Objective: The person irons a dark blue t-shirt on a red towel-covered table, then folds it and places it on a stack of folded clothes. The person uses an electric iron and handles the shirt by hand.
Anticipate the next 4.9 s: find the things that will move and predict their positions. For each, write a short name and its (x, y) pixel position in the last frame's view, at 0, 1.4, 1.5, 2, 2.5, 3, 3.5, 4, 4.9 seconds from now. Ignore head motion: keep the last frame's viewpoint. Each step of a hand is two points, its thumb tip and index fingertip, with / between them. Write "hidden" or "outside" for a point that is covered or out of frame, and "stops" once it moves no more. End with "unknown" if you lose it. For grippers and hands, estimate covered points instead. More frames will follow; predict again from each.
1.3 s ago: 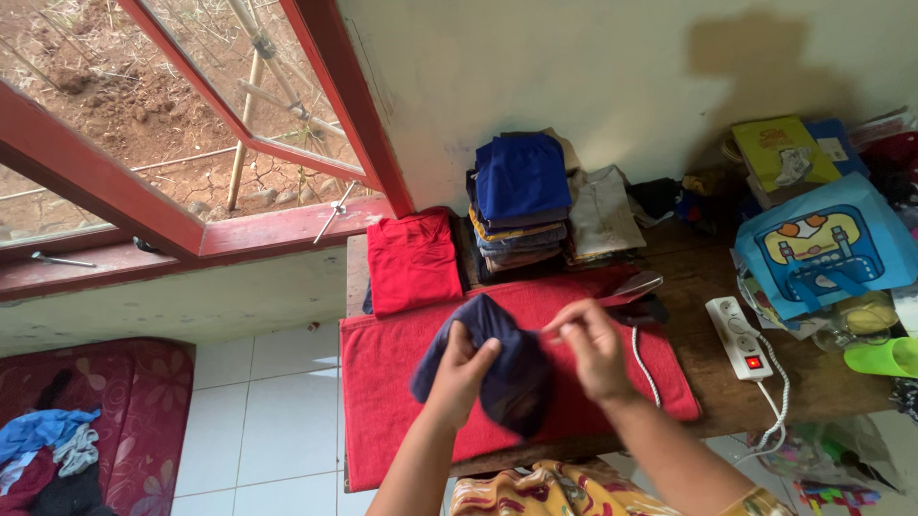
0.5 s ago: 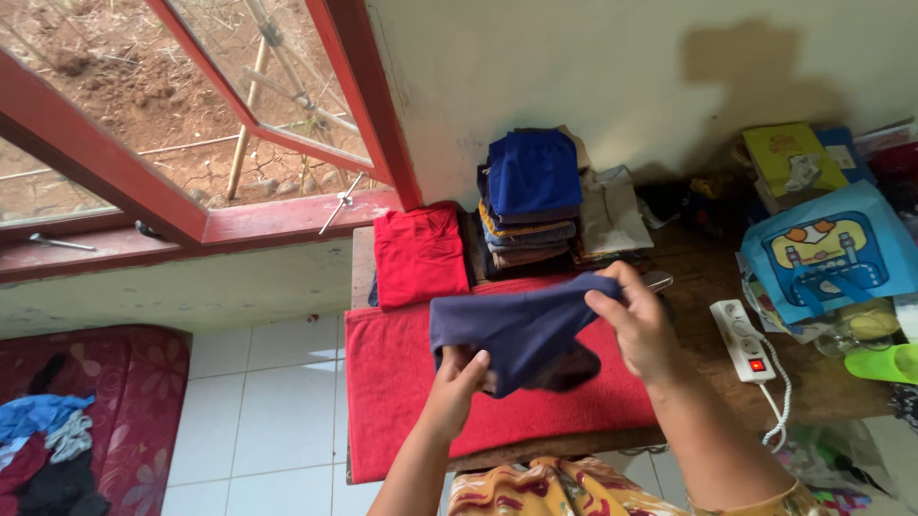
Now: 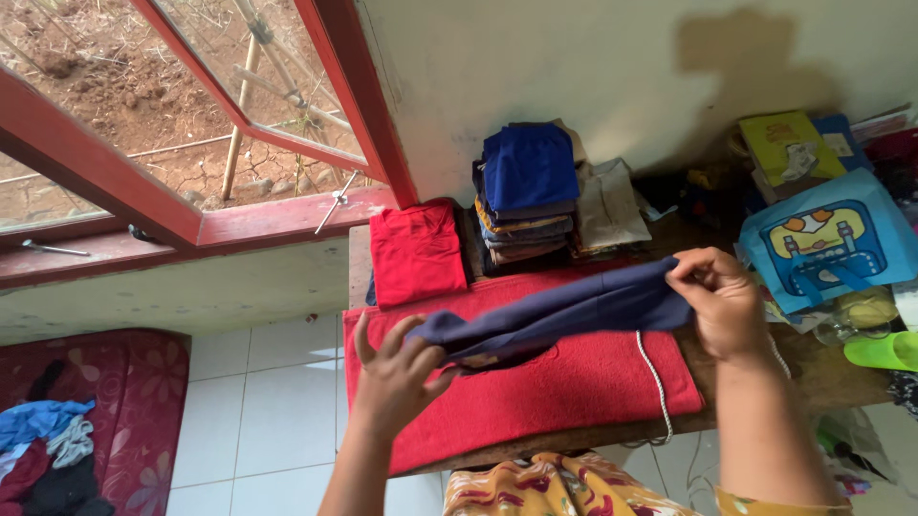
dark blue t-shirt: (545, 318) (479, 341) (475, 339) (479, 328) (465, 180) (432, 345) (493, 338) (493, 354) (490, 355)
left hand: (451, 367)/(436, 351) (408, 398)/(406, 384) (389, 396)/(392, 383) (343, 320)/(350, 308) (375, 321)/(388, 311) (354, 269)/(359, 255) (411, 363)/(408, 356) (415, 366)/(412, 374) (442, 363)/(429, 367)
right hand: (673, 276)/(687, 270) (571, 368)/(568, 357) (574, 359)/(568, 342) (575, 261)/(550, 255) (562, 303)/(547, 294) (527, 391)/(523, 378) (577, 368)/(576, 366) (588, 370)/(582, 363) (600, 381)/(594, 373)

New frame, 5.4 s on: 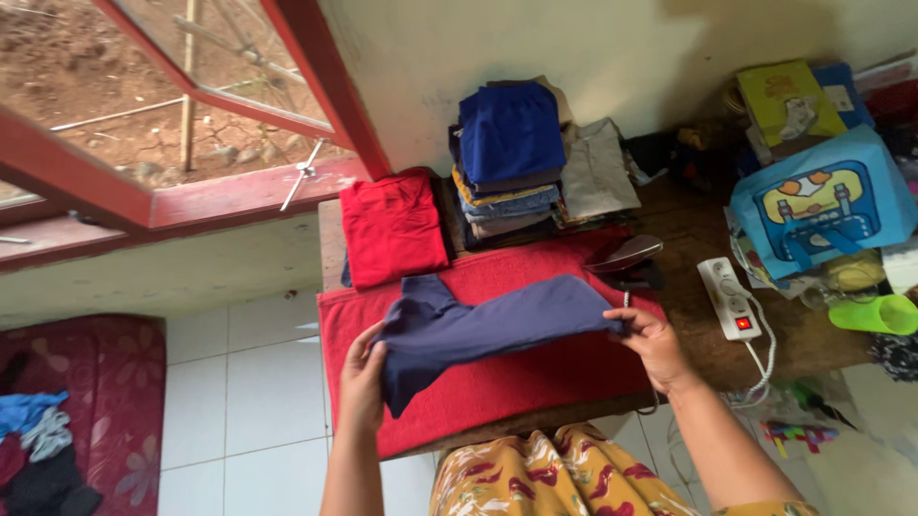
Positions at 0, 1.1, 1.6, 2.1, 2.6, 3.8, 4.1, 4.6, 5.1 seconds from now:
dark blue t-shirt: (495, 327) (492, 298) (514, 333) (520, 346) (522, 366) (523, 340) (530, 325) (536, 320) (538, 353)
left hand: (381, 345)/(382, 325) (395, 394)/(413, 377) (458, 421)/(436, 398) (463, 449)/(438, 419) (428, 364)/(422, 367) (455, 376)/(427, 365) (473, 400)/(458, 404) (472, 395)/(455, 386) (476, 358)/(455, 333)
right hand: (613, 334)/(607, 316) (622, 339)/(615, 320) (614, 365)/(621, 344) (625, 377)/(626, 354) (581, 317)/(572, 306) (617, 343)/(634, 326) (626, 355)/(640, 352) (633, 354)/(641, 338) (584, 354)/(596, 321)

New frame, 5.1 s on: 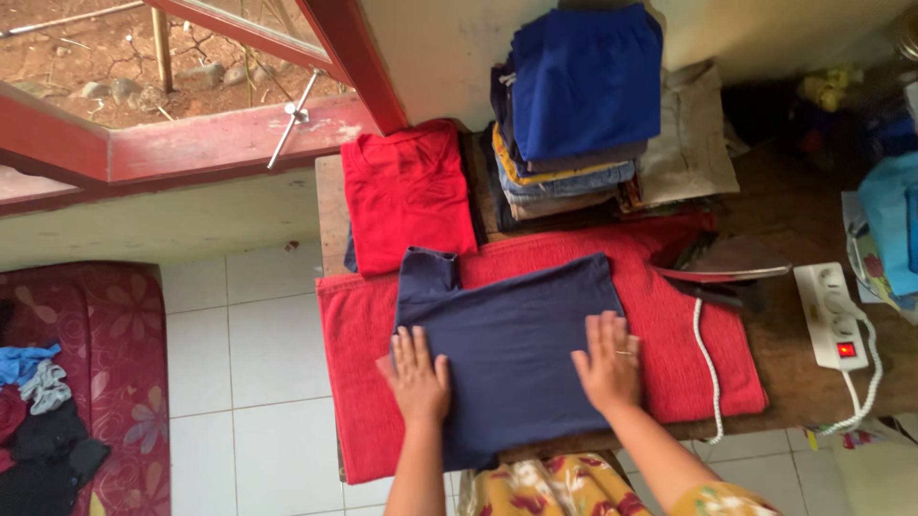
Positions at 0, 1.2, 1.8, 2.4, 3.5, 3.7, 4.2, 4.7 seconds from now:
electric iron: (720, 275) (720, 275) (720, 275) (676, 489) (641, 464) (608, 505) (689, 403) (598, 409)
left hand: (445, 353)/(421, 324) (433, 338)/(416, 305) (463, 420)/(442, 384) (461, 434)/(439, 398) (440, 411)/(436, 412) (440, 411)/(435, 413) (425, 410)/(419, 415) (418, 397)/(407, 402)
right hand: (574, 350)/(593, 313) (560, 318)/(578, 279) (695, 342)/(756, 345) (599, 385)/(618, 370) (593, 382)/(618, 369) (575, 409)/(572, 400) (654, 323)/(673, 312) (577, 340)/(589, 332)

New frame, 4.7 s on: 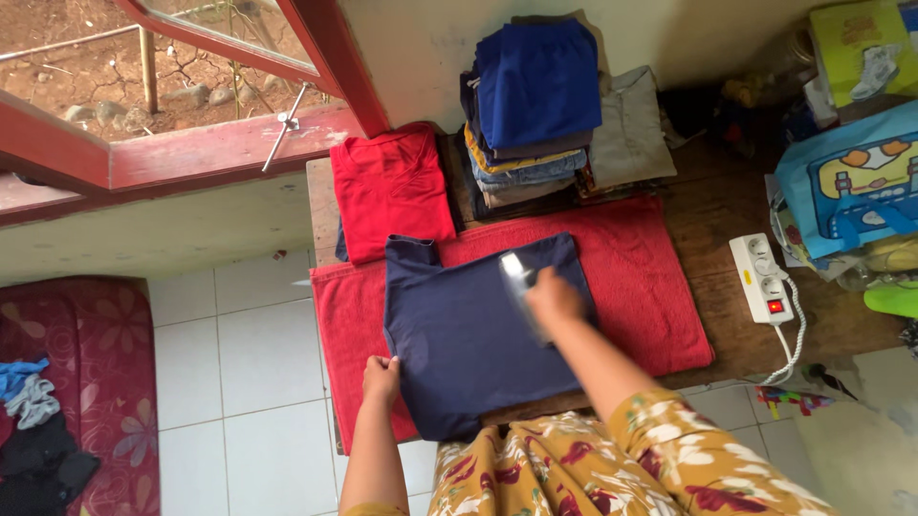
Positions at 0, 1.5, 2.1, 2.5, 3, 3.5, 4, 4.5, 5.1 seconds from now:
electric iron: (529, 297) (544, 305) (486, 306) (460, 312) (443, 307) (438, 306) (443, 313) (459, 321) (466, 324)
left hand: (397, 357)/(388, 363) (409, 363)/(390, 358) (413, 366)/(393, 361) (417, 368)/(399, 364) (418, 368)/(401, 363) (420, 369)/(403, 363) (419, 370)/(403, 365) (416, 360)/(402, 359) (436, 387)/(432, 396)
right hand: (536, 287)/(547, 280) (546, 304)/(556, 286) (485, 310)/(488, 293) (455, 318)/(458, 300) (435, 312)/(436, 293) (428, 311)/(431, 292) (438, 319)/(438, 300) (452, 330)/(454, 311) (465, 342)/(461, 322)

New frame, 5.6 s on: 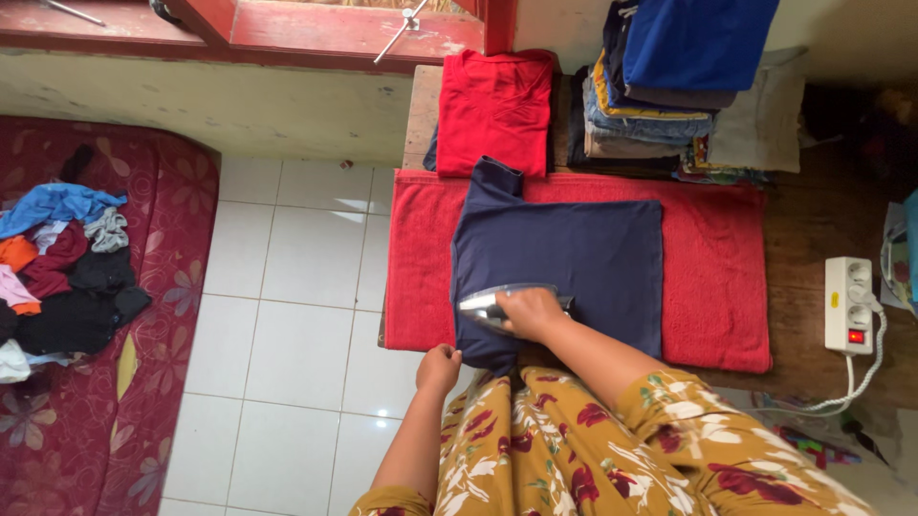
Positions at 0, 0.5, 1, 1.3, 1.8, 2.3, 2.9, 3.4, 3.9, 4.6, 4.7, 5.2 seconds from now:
dark blue t-shirt: (554, 280) (554, 280) (554, 280) (554, 280) (554, 280) (554, 280) (554, 280) (554, 280) (687, 280) (643, 286) (634, 289) (645, 266)
electric iron: (512, 310) (602, 333) (733, 359) (812, 354) (756, 292) (836, 298) outside (828, 222) stops
left hand: (459, 351)/(453, 357) (457, 349)/(451, 355) (508, 336)/(512, 311) (520, 341)/(509, 303) (520, 337)/(496, 299) (515, 336)/(491, 297) (512, 336)/(487, 297) (494, 348)/(474, 319) (494, 353)/(468, 349) (490, 365)/(472, 364) (486, 377)/(483, 377) (449, 304)/(473, 307)
right hand: (503, 324)/(505, 306) (574, 339)/(575, 315) (651, 338)/(666, 329) (683, 325)/(702, 323) (643, 286)/(656, 282) (711, 299)/(730, 299) (753, 292)/(773, 292) (673, 358)/(693, 357) (664, 349)/(683, 349) (665, 356)/(659, 349) (665, 364)/(651, 351) (654, 311)/(651, 304)

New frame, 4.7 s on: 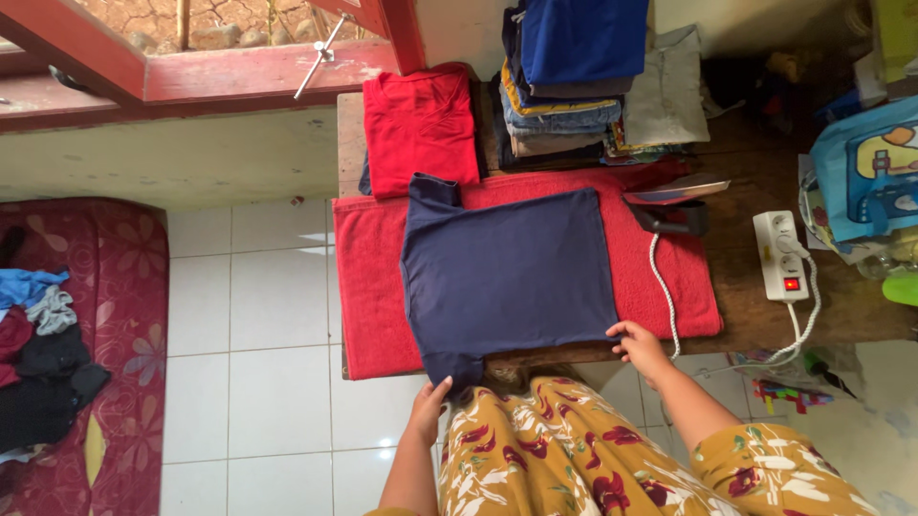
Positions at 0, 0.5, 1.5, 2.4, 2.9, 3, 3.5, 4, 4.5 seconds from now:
dark blue t-shirt: (506, 277) (497, 262) (508, 240) (486, 248) (486, 248) (486, 248) (482, 234) (487, 244) (500, 258)
left hand: (448, 376)/(449, 376) (400, 310)/(425, 310) (415, 316)/(404, 316) (427, 329)/(408, 295) (420, 297)/(408, 271) (417, 266)/(406, 238) (405, 211)/(408, 208) (426, 318)/(419, 304) (408, 272)/(401, 285)
right hand: (617, 340)/(604, 330) (598, 291)/(595, 284) (603, 291)/(614, 273) (561, 305)/(575, 267) (553, 285)/(546, 264) (551, 261)/(540, 242) (544, 233)/(540, 228) (576, 275)/(572, 268) (583, 280)/(582, 261)

